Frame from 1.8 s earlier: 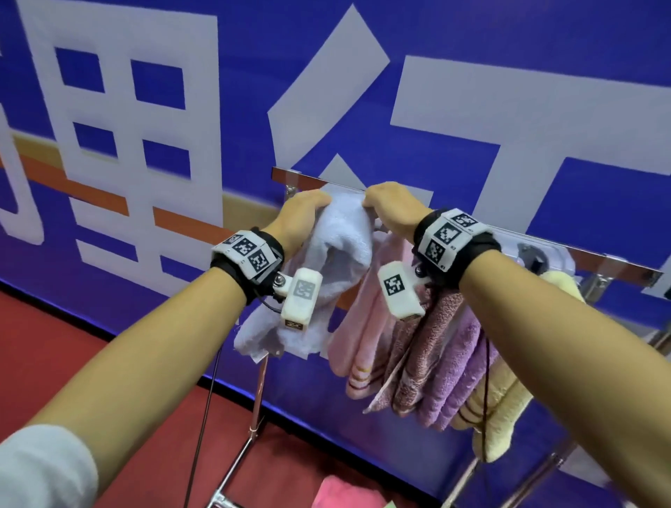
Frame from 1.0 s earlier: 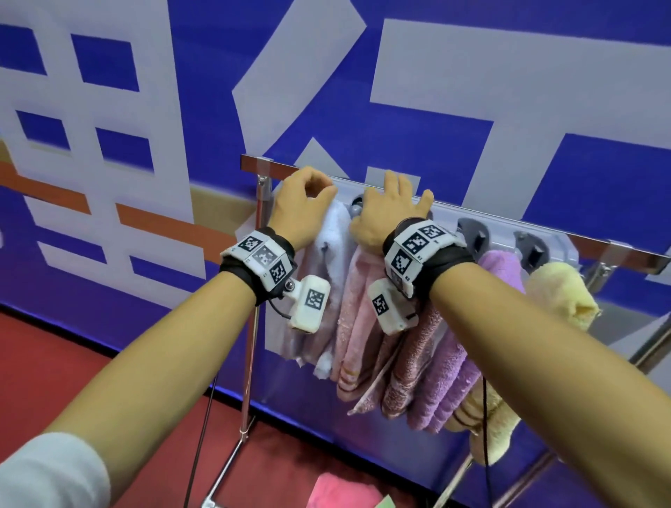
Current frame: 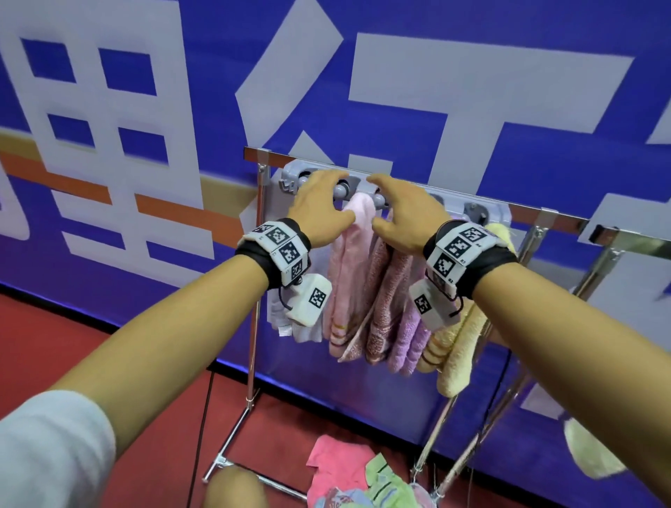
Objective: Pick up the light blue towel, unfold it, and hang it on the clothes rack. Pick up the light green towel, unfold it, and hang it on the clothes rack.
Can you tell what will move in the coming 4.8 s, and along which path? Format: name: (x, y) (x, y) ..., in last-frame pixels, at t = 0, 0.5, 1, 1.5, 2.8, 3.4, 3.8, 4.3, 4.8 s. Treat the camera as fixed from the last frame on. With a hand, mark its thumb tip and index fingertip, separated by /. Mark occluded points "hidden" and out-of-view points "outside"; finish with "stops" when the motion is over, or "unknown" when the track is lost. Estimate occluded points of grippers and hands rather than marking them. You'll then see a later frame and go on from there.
light green striped towel: (388, 485) (388, 485) (388, 485) (388, 485) (388, 485) (388, 485) outside outside outside
left hand: (353, 212)/(346, 178) (446, 259)/(448, 212) (492, 355)/(498, 294) (482, 429)/(480, 375) (421, 483)/(405, 463) (413, 501)/(398, 479) outside/(396, 493) outside/(397, 499) outside
right hand: (374, 219)/(370, 181) (450, 260)/(448, 219) (532, 340)/(537, 292) (523, 431)/(523, 384) outside outside outside outside (436, 496)/(452, 488)

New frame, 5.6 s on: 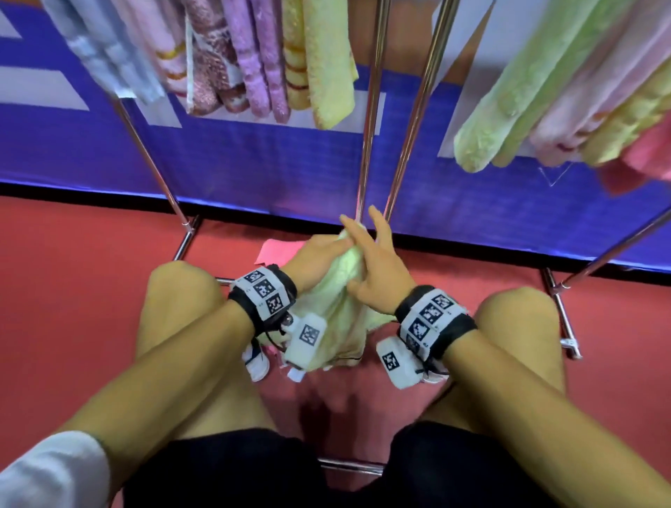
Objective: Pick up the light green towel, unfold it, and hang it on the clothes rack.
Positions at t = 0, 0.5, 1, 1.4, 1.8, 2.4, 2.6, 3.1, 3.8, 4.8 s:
light green striped towel: (335, 304) (336, 333) (347, 283) (348, 293) (348, 304) (336, 305) (340, 295) (339, 312) (342, 307) (334, 305)
left hand: (349, 241)/(360, 243) (361, 288)/(352, 278) (341, 271)/(343, 270) (341, 259)/(354, 270) (354, 268)/(360, 275) (357, 274)/(352, 272) (347, 286)/(340, 269) (348, 286)/(354, 277) (305, 263)/(302, 274) (283, 247)/(284, 256)
right hand: (353, 283)/(338, 222) (352, 286)/(360, 281) (374, 250)/(380, 277) (369, 286)/(367, 254) (372, 281)/(361, 269) (353, 285)/(359, 276) (368, 270)/(378, 271) (345, 296)/(349, 288) (387, 272)/(400, 277) (376, 275)/(380, 261)

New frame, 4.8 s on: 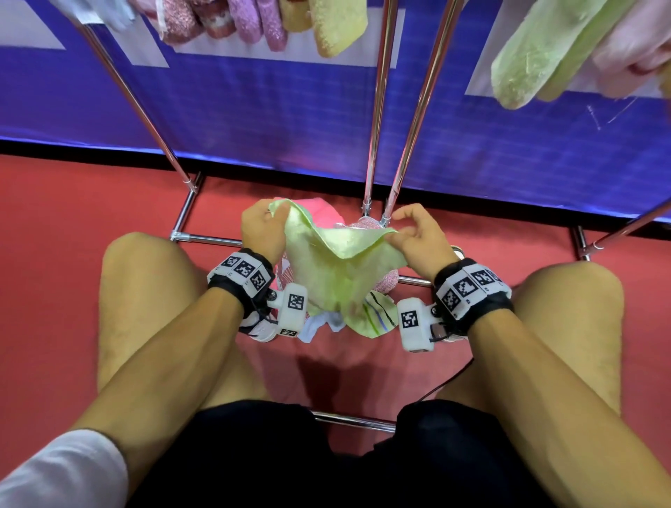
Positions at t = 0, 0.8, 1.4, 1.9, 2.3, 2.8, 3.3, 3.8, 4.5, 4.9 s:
light green striped towel: (341, 270) (347, 277) (346, 282) (347, 284) (348, 282) (348, 281) (348, 275) (339, 262) (346, 254) (348, 254)
left hand: (284, 206)/(286, 215) (339, 224)/(342, 227) (349, 230)/(357, 231) (349, 232)/(365, 227) (357, 231)/(371, 226) (358, 236)/(362, 228) (340, 219)/(348, 218) (308, 201)/(316, 204) (300, 195)/(310, 199) (304, 197)/(311, 198)
right hand: (389, 236)/(393, 221) (365, 257)/(356, 235) (352, 235)/(358, 237) (358, 230)/(362, 234) (357, 229)/(362, 232) (357, 231)/(364, 237) (372, 256)/(376, 256) (382, 233)/(389, 245) (396, 210)/(393, 210) (399, 210)/(396, 213)

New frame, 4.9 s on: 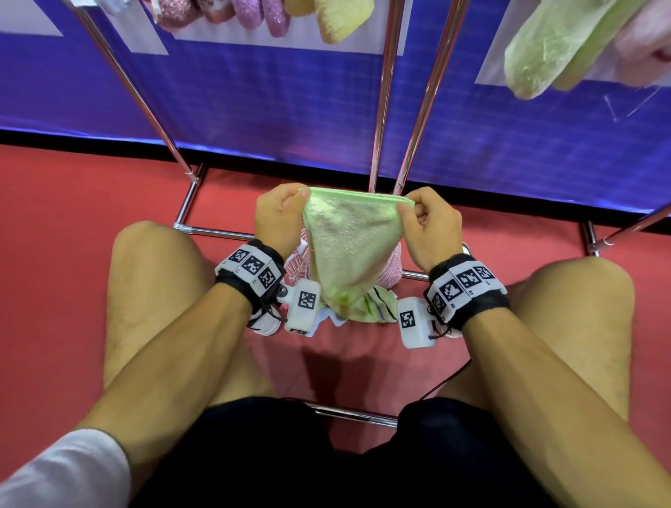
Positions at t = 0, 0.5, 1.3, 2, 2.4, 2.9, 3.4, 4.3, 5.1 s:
light green striped towel: (351, 249) (352, 265) (353, 276) (352, 279) (357, 270) (356, 263) (352, 231) outside hidden
left hand: (305, 190)/(313, 191) (349, 213)/(353, 216) (354, 224)/(366, 221) (367, 245)/(375, 227) (359, 236)/(361, 221) (343, 218)/(347, 206) (331, 151)/(336, 135) unknown
right hand: (404, 204)/(401, 207) (381, 228)/(371, 223) (367, 229)/(365, 227) (367, 231)/(372, 232) (382, 238)/(375, 206) (368, 225)/(374, 216) (366, 150)/(377, 140) unknown

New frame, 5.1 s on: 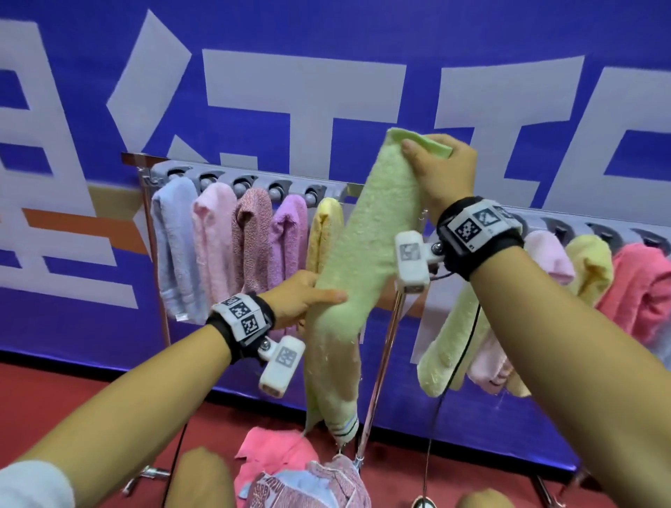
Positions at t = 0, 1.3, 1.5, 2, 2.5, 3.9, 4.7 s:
light green striped towel: (354, 278) (302, 290) (270, 302) (225, 271) (165, 261) (146, 220) (148, 234)
left hand: (350, 299)/(346, 300) (291, 261)/(278, 261) (287, 250)/(283, 256) (213, 240)/(211, 242) (171, 209)/(173, 208) (124, 189)/(130, 170) (137, 204)/(145, 174)
right hand: (400, 145)/(409, 144) (322, 246)/(322, 252) (290, 255)/(286, 254) (249, 234)/(251, 232) (169, 209)/(171, 217) (163, 171)/(173, 176) (165, 188)/(159, 188)

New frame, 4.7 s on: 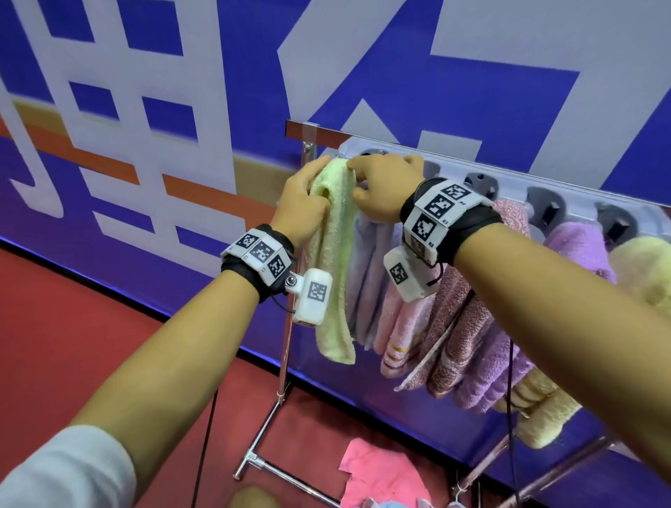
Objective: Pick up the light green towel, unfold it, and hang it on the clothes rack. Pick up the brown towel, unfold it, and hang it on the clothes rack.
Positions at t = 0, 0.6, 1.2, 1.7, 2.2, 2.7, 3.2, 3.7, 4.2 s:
light green striped towel: (333, 251) (326, 235) (316, 250) (328, 233) (329, 252) stops
left hand: (321, 205)/(332, 161) (336, 269)/(317, 246) (334, 300)/(309, 293) (342, 246)/(309, 218) (341, 215)/(341, 208) (565, 379)/(534, 308) outside/(569, 441) outside/(523, 499) outside/(493, 498)
right hand: (362, 186)/(353, 185) (360, 211)/(348, 190) (352, 230)/(340, 209) (378, 224)/(367, 199) (463, 260)/(451, 224) (628, 421)/(600, 343) outside/(623, 471) outside outside

